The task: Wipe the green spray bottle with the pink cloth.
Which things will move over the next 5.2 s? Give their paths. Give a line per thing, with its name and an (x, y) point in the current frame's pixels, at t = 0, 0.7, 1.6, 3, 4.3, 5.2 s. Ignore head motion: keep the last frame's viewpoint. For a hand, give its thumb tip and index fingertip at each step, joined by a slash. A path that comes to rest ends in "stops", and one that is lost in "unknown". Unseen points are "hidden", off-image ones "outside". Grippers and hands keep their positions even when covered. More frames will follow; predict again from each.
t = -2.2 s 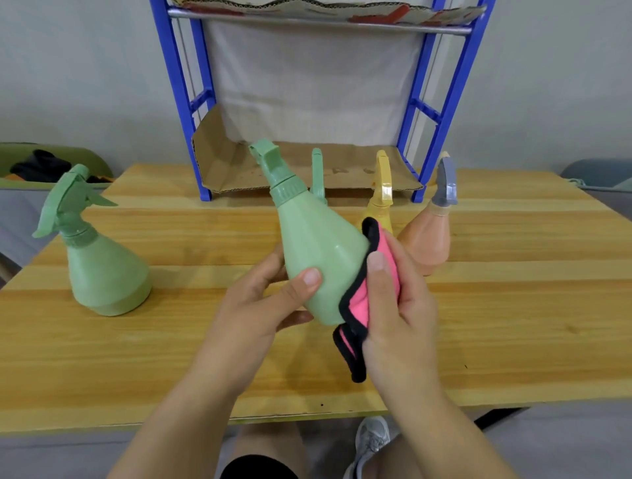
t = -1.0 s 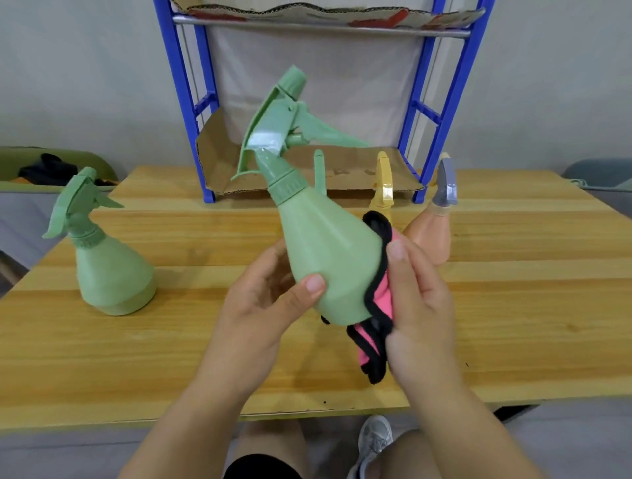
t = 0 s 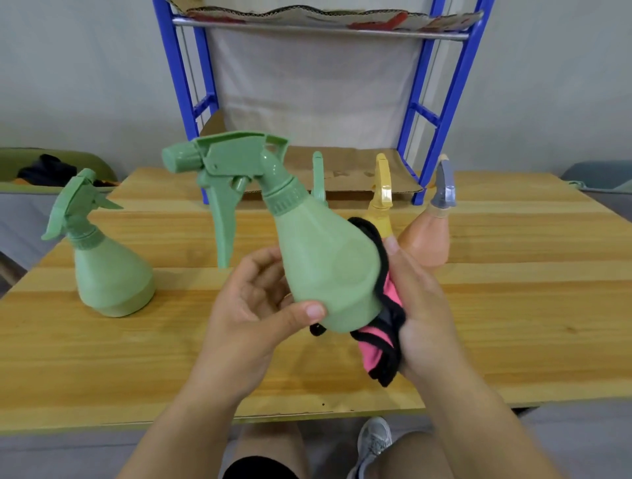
green spray bottle: (316, 245) (326, 234) (260, 271) (254, 235) (229, 222) (229, 222)
green spray bottle: (107, 265) (107, 265) (107, 265) (107, 265) (133, 278) (230, 300)
pink cloth with black trim: (387, 306) (378, 302) (331, 291) (313, 281) (254, 297) (272, 216)
left hand: (333, 314)/(301, 243) (320, 295)/(305, 241) (276, 293)/(255, 248) (254, 258)/(231, 222) (143, 254)/(124, 234) (237, 286)/(233, 261)
right hand: (384, 244)/(343, 242) (395, 243)/(361, 235) (309, 277)/(305, 248) (292, 277)/(289, 252) (224, 293)/(226, 266) (254, 217)/(239, 178)

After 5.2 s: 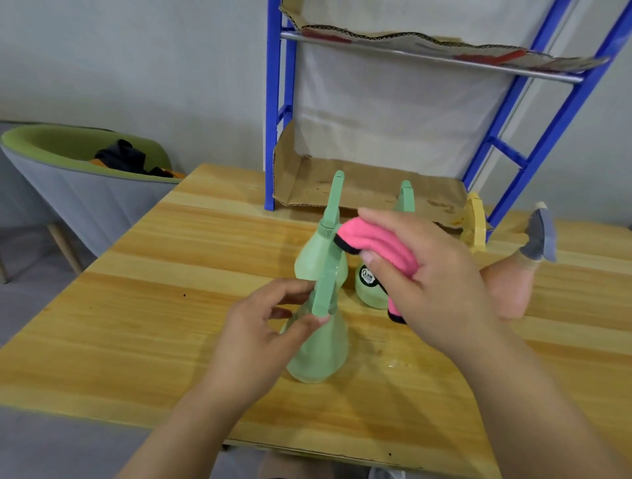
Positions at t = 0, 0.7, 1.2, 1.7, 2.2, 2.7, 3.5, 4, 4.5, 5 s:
green spray bottle: (321, 331) (319, 335) (322, 336) (319, 333) (321, 335) (330, 335) (325, 331) (317, 327) (336, 340) (340, 336)
pink cloth with black trim: (383, 252) (360, 256) (398, 302) (371, 301) (376, 305) (382, 308) (391, 314) (401, 332) (438, 349) (432, 361)
left hand: (326, 315)/(329, 290) (326, 314)/(325, 288) (346, 308)/(324, 264) (314, 290)/(325, 263) (305, 288)/(326, 266) (344, 287)/(339, 266) (319, 280)/(331, 263) (310, 272)/(326, 250) (369, 286)/(362, 242) (347, 291)/(342, 248)
right hand: (363, 250)/(353, 207) (352, 266)/(331, 251) (372, 287)/(371, 252) (347, 283)/(356, 249) (347, 288)/(348, 269) (355, 291)/(359, 267) (368, 292)/(370, 271) (371, 306)/(375, 285) (409, 308)/(421, 293) (403, 321)/(415, 305)

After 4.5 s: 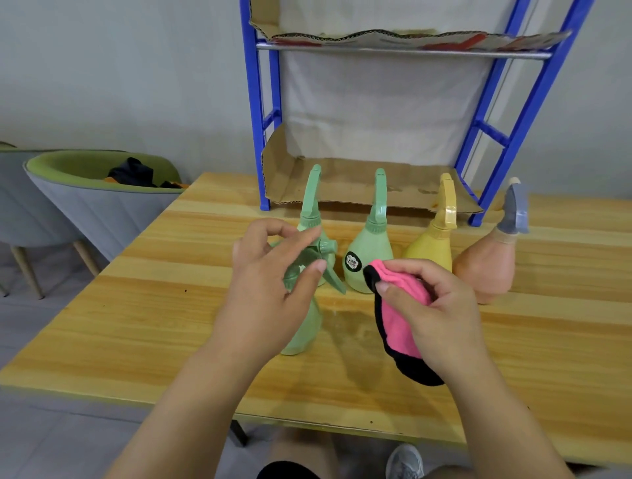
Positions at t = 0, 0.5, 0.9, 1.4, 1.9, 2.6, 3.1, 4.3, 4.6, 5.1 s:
green spray bottle: (302, 311) (302, 305) (293, 300) (320, 311) (309, 311) (314, 309) (311, 309) (322, 301) (325, 305) (324, 282)
pink cloth with black trim: (399, 316) (395, 328) (394, 336) (363, 282) (332, 277) (355, 287) (349, 306) (377, 348) (364, 317) (362, 272)
left hand: (329, 261)/(324, 224) (306, 265)/(302, 229) (270, 252)/(272, 234) (291, 256)/(303, 237) (286, 259)/(299, 239) (314, 263)/(307, 242) (312, 264)/(308, 241) (340, 340)/(320, 280) (340, 337)/(334, 288) (343, 324)/(321, 265)
right hand: (374, 282)/(380, 265) (370, 295)/(376, 277) (366, 305)/(375, 286) (341, 268)/(344, 242) (324, 267)/(323, 256) (336, 268)/(338, 250) (334, 283)/(334, 263) (368, 320)/(365, 295) (352, 292)/(359, 278) (361, 291)/(365, 247)

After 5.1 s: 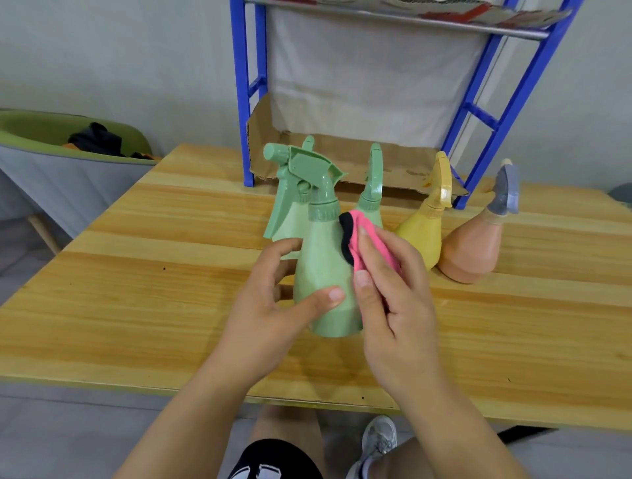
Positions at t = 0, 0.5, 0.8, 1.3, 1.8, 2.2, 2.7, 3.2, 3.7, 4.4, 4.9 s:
green spray bottle: (324, 257) (352, 241) (361, 238) (378, 233) (393, 243) (395, 247) (387, 241) (393, 245) (391, 248) (402, 245) (410, 241)
pink cloth with black trim: (363, 247) (391, 264) (397, 257) (412, 257) (425, 281) (424, 275) (427, 232) (424, 274) (422, 274) (436, 281) (445, 275)
left hand: (345, 300)/(320, 239) (338, 282)/(326, 237) (365, 301)/(340, 225) (351, 265)/(342, 216) (370, 270)/(357, 223) (383, 284)/(367, 230) (397, 309)/(359, 236) (366, 268)/(355, 229) (387, 288)/(373, 242) (361, 249)/(382, 235) (406, 299)/(377, 245)
right hand: (363, 266)/(366, 221) (394, 253)/(393, 212) (400, 241)/(394, 200) (419, 239)/(419, 202) (431, 234)/(414, 199) (432, 232)/(414, 201) (433, 240)/(430, 194) (432, 233)/(414, 200) (428, 235)/(404, 207) (444, 235)/(414, 207) (448, 232)/(418, 204)

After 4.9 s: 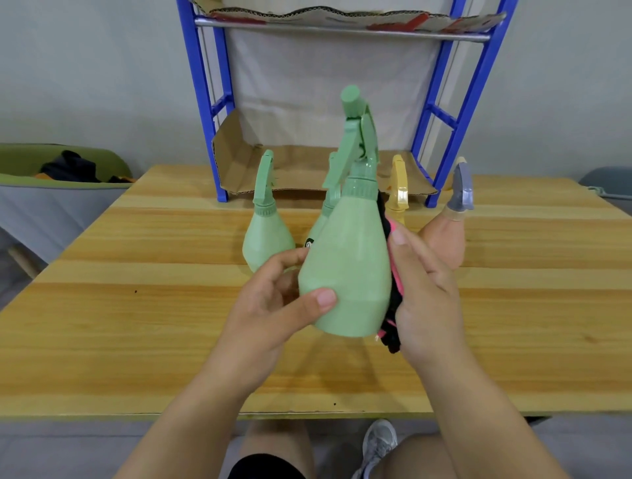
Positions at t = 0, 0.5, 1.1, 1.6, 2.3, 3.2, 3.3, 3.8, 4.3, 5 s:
green spray bottle: (351, 247) (338, 253) (325, 230) (332, 229) (345, 238) (344, 242) (341, 240) (346, 235) (338, 244) (244, 295)
pink cloth with black trim: (393, 277) (386, 273) (380, 284) (386, 283) (392, 297) (383, 295) (380, 291) (386, 287) (390, 293) (319, 311)
left hand: (340, 305)/(328, 252) (340, 303)/(334, 260) (334, 284)/(314, 238) (345, 283)/(327, 227) (347, 285)/(334, 228) (339, 277)/(338, 235) (358, 300)/(341, 232) (332, 272)/(334, 233) (353, 290)/(342, 245) (267, 335)/(243, 272)
right hand: (390, 234)/(364, 209) (392, 247)/(380, 214) (392, 241)/(370, 206) (395, 242)/(372, 214) (404, 243)/(369, 220) (394, 253)/(367, 223) (391, 255)/(373, 221) (398, 248)/(371, 218) (394, 247)/(361, 224) (300, 302)/(290, 270)

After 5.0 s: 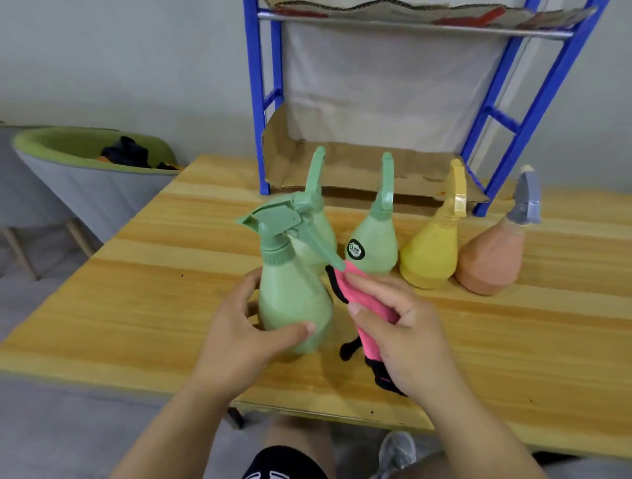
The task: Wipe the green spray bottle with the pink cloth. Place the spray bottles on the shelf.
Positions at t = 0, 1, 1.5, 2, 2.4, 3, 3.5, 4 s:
green spray bottle: (290, 291) (231, 271) (250, 240) (252, 234) stops
pink cloth with black trim: (367, 316) (314, 284) (329, 280) (361, 287) (388, 310) (493, 313) outside outside
left hand: (315, 335)/(292, 268) (229, 307)/(214, 258) (265, 265)/(225, 232) (262, 263)/(234, 235) (379, 303)/(376, 278) (451, 279)/(470, 264) (610, 278)/(594, 285) (590, 335)/(579, 327)
right hand: (347, 304)/(341, 272) (324, 308)/(306, 282) (337, 303)/(320, 276) (347, 295)/(352, 246) (350, 336)/(390, 280) (477, 307)/(515, 300) outside outside

